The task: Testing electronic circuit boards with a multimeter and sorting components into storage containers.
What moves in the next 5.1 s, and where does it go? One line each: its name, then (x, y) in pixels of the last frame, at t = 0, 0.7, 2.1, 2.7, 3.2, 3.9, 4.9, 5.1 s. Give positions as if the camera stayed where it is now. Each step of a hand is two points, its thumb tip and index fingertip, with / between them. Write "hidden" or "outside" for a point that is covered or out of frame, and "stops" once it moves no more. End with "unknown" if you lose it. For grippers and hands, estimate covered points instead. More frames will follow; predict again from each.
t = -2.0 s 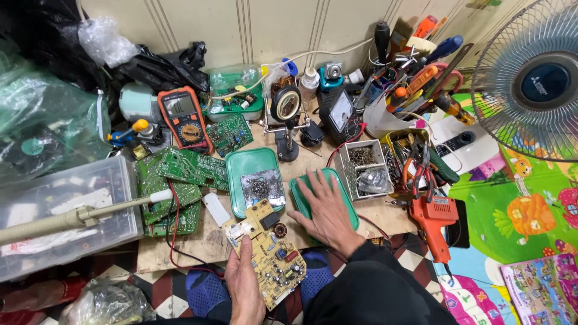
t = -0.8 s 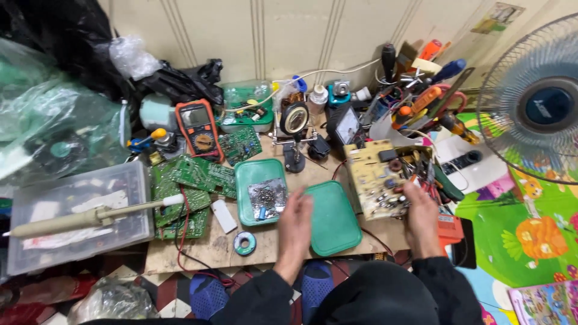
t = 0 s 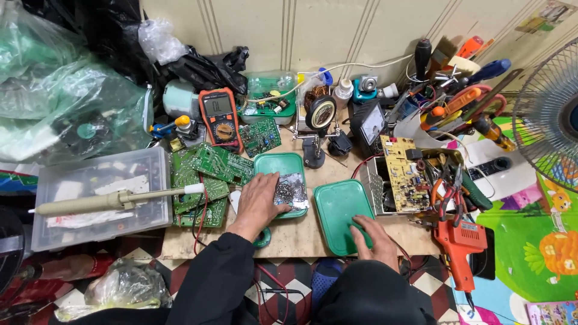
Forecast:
square metal plate with solder scraps: (290, 192) (290, 192) (279, 189) (342, 203) (432, 252) (405, 237) (402, 232) (398, 222)
small blue capacitor: (278, 200) (279, 191) hidden hidden (346, 207) stops
left hand: (287, 210)/(275, 174) (281, 197)/(273, 181) (267, 209)/(259, 190) (279, 210)/(256, 191) (265, 206)/(253, 189) (265, 205)/(257, 192) (263, 204)/(255, 193) (256, 203)/(253, 194)
right hand: (352, 233)/(354, 221) (344, 229)/(342, 221) (287, 205)/(285, 171) (354, 200)/(356, 197) (439, 270)/(437, 270) (417, 255)/(414, 255) (412, 247)/(403, 251) (421, 236)/(409, 254)

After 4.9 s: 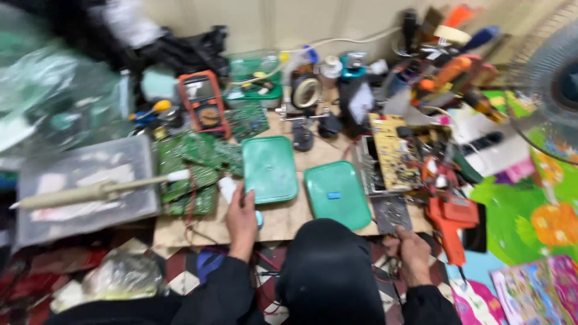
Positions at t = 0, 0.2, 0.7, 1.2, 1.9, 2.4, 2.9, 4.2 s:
left hand: (251, 195)/(243, 185) (244, 196)/(241, 186) (241, 193)/(239, 185) (279, 200)/(242, 175) (245, 178)/(241, 159) (238, 165)/(243, 155) (235, 158)/(241, 154) (242, 162)/(242, 159)
right hand: (402, 229)/(394, 233) (409, 217)/(398, 236) (271, 171)/(276, 156) (235, 143)/(245, 138) (240, 121)/(247, 136) (242, 115)/(241, 136) (230, 117)/(235, 137) (274, 178)/(265, 168)

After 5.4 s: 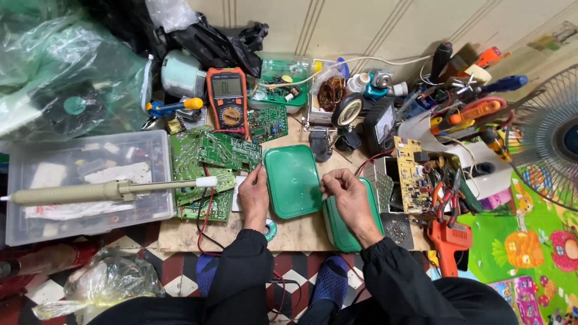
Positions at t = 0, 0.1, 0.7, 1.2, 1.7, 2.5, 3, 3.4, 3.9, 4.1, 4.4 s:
green plastic lid: (293, 181) (293, 181) (284, 186) (282, 183) (287, 185) (312, 191) (335, 198) (330, 187) (326, 181) stops
left hand: (264, 169)/(261, 165) (264, 169)/(261, 165) (257, 173)/(253, 169) (253, 172)/(250, 169) (260, 171)/(256, 169) (259, 167)/(258, 162) (276, 198)/(258, 173) (258, 200)/(253, 173) (279, 200)/(282, 184) (277, 200)/(280, 184) (278, 198)/(274, 182)
right hand: (326, 178)/(325, 181) (330, 182)/(330, 182) (417, 244)/(421, 240) (417, 248)/(417, 246) (354, 182)/(350, 170) (298, 129)/(304, 159) (336, 180)/(335, 167) (334, 183)/(335, 170) (338, 186)/(332, 173) (338, 187)/(335, 170) (340, 183)/(339, 167)

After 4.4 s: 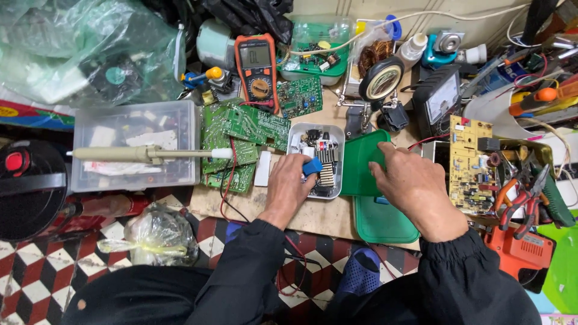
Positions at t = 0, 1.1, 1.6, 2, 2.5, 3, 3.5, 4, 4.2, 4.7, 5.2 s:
blue cube relay: (312, 166) (308, 167) (300, 162) (300, 162) (300, 162) (301, 160) (302, 159) (308, 159) (309, 160) (302, 140) (303, 147)
black finned heat sink: (325, 155) (325, 155) (325, 155) (325, 155) (325, 155) (325, 155) (325, 155) (325, 155) (325, 155) (330, 130) (336, 116)
left hand: (311, 178)/(308, 160) (308, 176)/(307, 155) (323, 195)/(327, 190) (325, 194)/(329, 190) (319, 171)/(322, 164) (307, 161)/(310, 153) (311, 161)/(301, 150) (311, 166)/(310, 150) (312, 166)/(312, 149) (309, 141)/(309, 126) (302, 136)/(300, 123)

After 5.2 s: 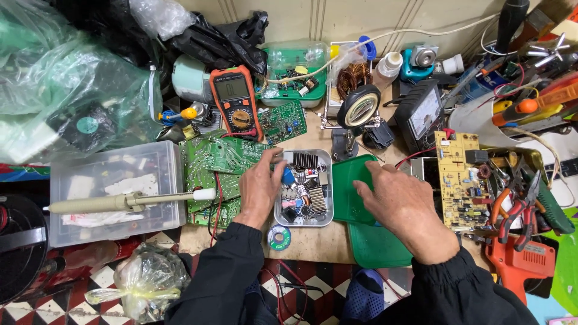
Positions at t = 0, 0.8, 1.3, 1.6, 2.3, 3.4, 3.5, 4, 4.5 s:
finned heat sink with silver edges: (317, 200) (323, 203) (318, 212) (324, 198) (324, 198) (306, 158) stops
left hand: (285, 165)/(281, 151) (310, 207)/(315, 194) (306, 225)/(316, 226) (309, 198)/(308, 185) (306, 188)/(303, 181) (308, 167)/(295, 154) (310, 166)/(298, 153) (302, 215)/(302, 206) (305, 195)/(303, 195)

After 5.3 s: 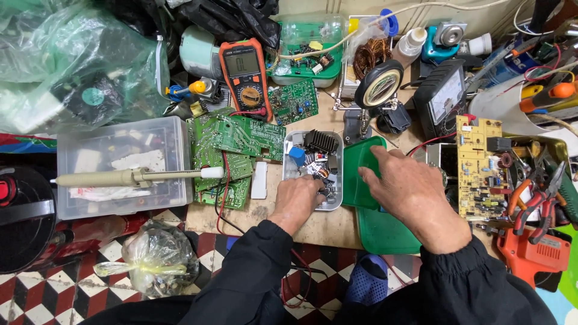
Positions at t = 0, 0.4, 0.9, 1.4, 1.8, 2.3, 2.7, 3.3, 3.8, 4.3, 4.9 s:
small clear bag of components: hidden hidden hidden (291, 197) (288, 192) (289, 185) (286, 184) (283, 187) (297, 178) hidden hidden
left hand: (321, 197)/(322, 190) (279, 191)/(281, 180) (303, 217)/(282, 191) (310, 199)/(285, 193) (281, 200)/(287, 198) (270, 198)/(280, 199) (273, 196)/(281, 201) (264, 192)/(271, 193) (295, 193)/(300, 185) (315, 228)/(313, 217) (287, 195)/(291, 174)
right hand: (369, 173)/(374, 154) (365, 174)/(371, 155) (359, 174)/(370, 159) (358, 176)/(367, 159) (358, 176)/(361, 157) (358, 180)/(362, 159) (358, 181)/(361, 160) (358, 182)/(361, 163) (357, 184)/(361, 163) (356, 182)/(368, 170) (358, 181)/(362, 160)

